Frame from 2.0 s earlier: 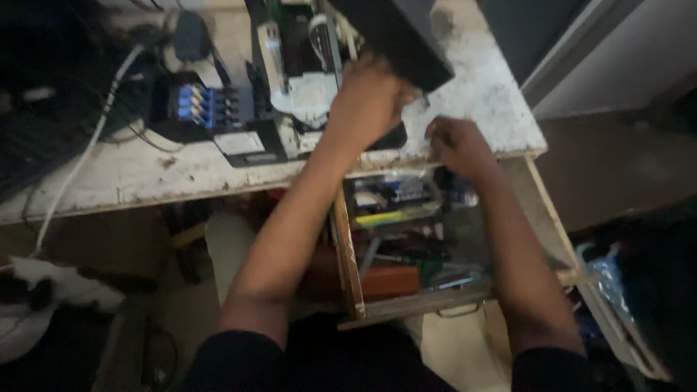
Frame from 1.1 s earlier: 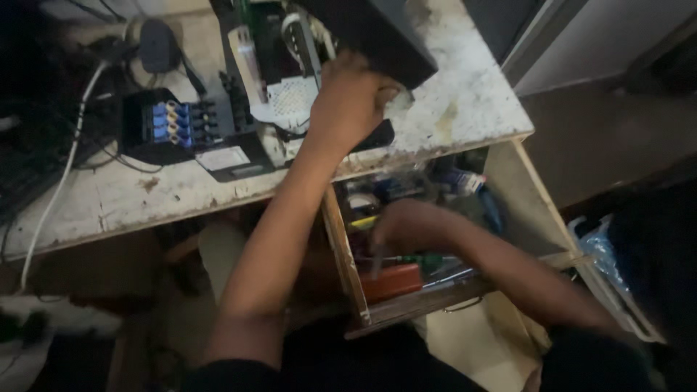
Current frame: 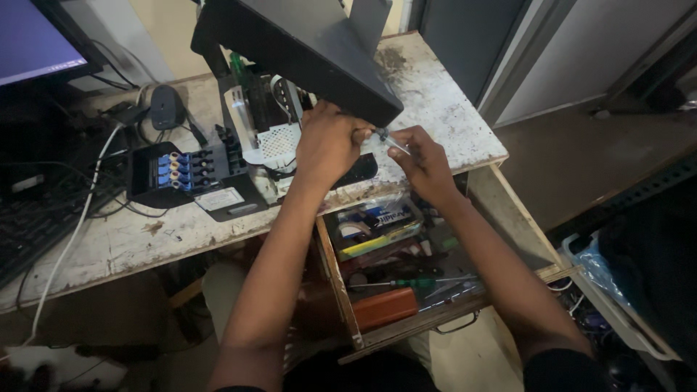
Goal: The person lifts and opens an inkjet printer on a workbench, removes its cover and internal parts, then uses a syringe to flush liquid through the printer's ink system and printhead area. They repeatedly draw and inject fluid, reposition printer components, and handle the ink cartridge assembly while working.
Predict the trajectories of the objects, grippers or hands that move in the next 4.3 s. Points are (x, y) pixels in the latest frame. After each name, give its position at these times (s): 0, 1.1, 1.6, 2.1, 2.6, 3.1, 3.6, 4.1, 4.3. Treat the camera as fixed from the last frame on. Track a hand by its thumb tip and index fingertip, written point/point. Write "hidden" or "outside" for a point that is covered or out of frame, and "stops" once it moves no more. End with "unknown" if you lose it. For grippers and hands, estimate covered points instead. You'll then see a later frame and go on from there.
right hand: (391, 151)/(395, 139) (386, 148)/(390, 139) (404, 159)/(403, 145) (425, 140)/(424, 134) (425, 141)/(438, 145) (425, 142)/(443, 146) (426, 144)/(448, 144) (429, 144)/(455, 143) (428, 144)/(456, 143)

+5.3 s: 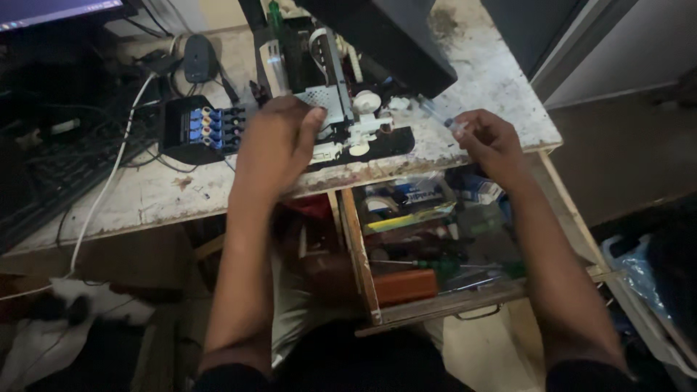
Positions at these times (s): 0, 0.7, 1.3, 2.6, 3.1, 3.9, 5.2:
clear plastic syringe: (439, 115) (437, 115) (440, 119) (479, 115) (452, 114) (437, 120) (433, 116)
left hand: (319, 108)/(314, 121) (295, 99)/(310, 99) (381, 131)/(377, 117) (402, 109)/(410, 102) stops
right hand: (458, 133)/(456, 125) (456, 133)/(452, 128) (458, 133)/(458, 131) (501, 129)/(496, 125) (464, 133)/(462, 133) (446, 129)/(443, 117) (446, 127)/(441, 114)

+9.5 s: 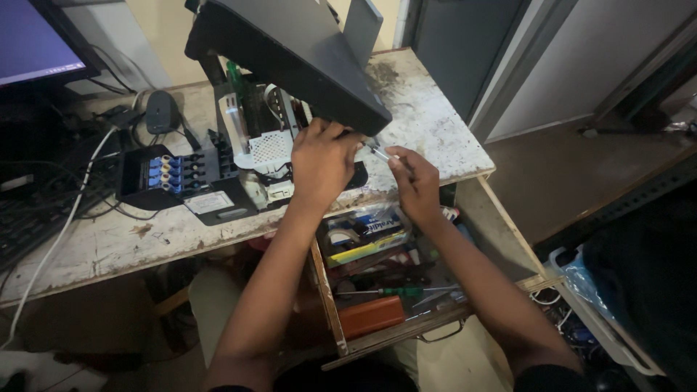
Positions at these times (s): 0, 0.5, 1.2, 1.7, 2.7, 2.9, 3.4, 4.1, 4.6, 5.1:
left hand: (355, 149)/(362, 136) (358, 145)/(362, 137) (356, 146)/(360, 137) (354, 145)/(361, 137) (355, 149)/(365, 143) (353, 153)/(366, 143) (294, 158)/(274, 132) (282, 148)/(278, 126) stops
right hand: (393, 160)/(390, 150) (391, 162)/(387, 151) (391, 161)/(388, 149) (389, 161)/(385, 150) (393, 150)/(381, 155) (394, 149)/(387, 160) (396, 162)/(398, 162) (409, 155)/(405, 155) (409, 154)/(424, 160) (408, 154)/(430, 159)

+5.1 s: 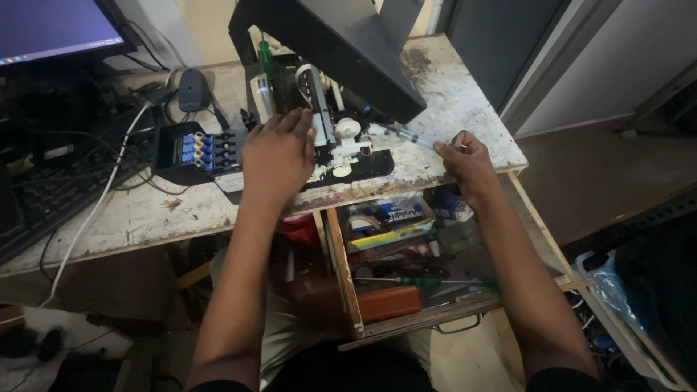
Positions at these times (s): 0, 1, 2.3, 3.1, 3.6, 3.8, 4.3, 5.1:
wooden tool drawer with metal handle: (435, 261) (435, 261) (435, 261) (435, 261) (417, 204) (416, 204) hidden hidden
left hand: (310, 130)/(308, 109) (310, 131)/(307, 109) (401, 131)/(410, 119) (354, 328)/(366, 265) (349, 246)/(316, 212) (345, 225)/(316, 210) (214, 244)/(197, 226) (191, 275)/(184, 261)
right hand: (436, 144)/(459, 151) (415, 160)/(420, 140) (474, 149)/(480, 137) (569, 94)/(574, 101) (486, 123)/(485, 136) (387, 175)/(388, 190) (217, 276)/(238, 275) (73, 348)/(61, 342)

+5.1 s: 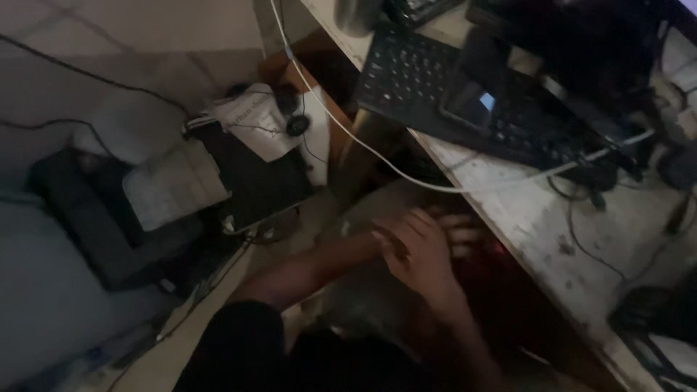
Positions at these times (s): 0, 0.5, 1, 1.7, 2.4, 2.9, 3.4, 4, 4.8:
orange-brown box lid: (318, 93) (288, 54) (275, 51) (275, 63) hidden hidden hidden hidden hidden
crumpled clear plastic bag: hidden hidden hidden hidden hidden hidden hidden (331, 106) (333, 239)
left hand: (437, 239)/(448, 226) (324, 129)/(326, 125) (315, 128)/(320, 122) (300, 157)/(300, 151) (350, 104)/(346, 99) (314, 65)/(309, 64) (374, 112)/(370, 110) (340, 81)/(338, 83) (326, 212)/(346, 196)
right hand: (377, 233)/(379, 221) (314, 198)/(314, 177) (313, 181)/(318, 168) (324, 154)/(330, 153) (336, 154)/(346, 152) (338, 160)/(355, 154) (336, 163)/(360, 153) (326, 161)/(357, 142) (380, 287)/(371, 206)

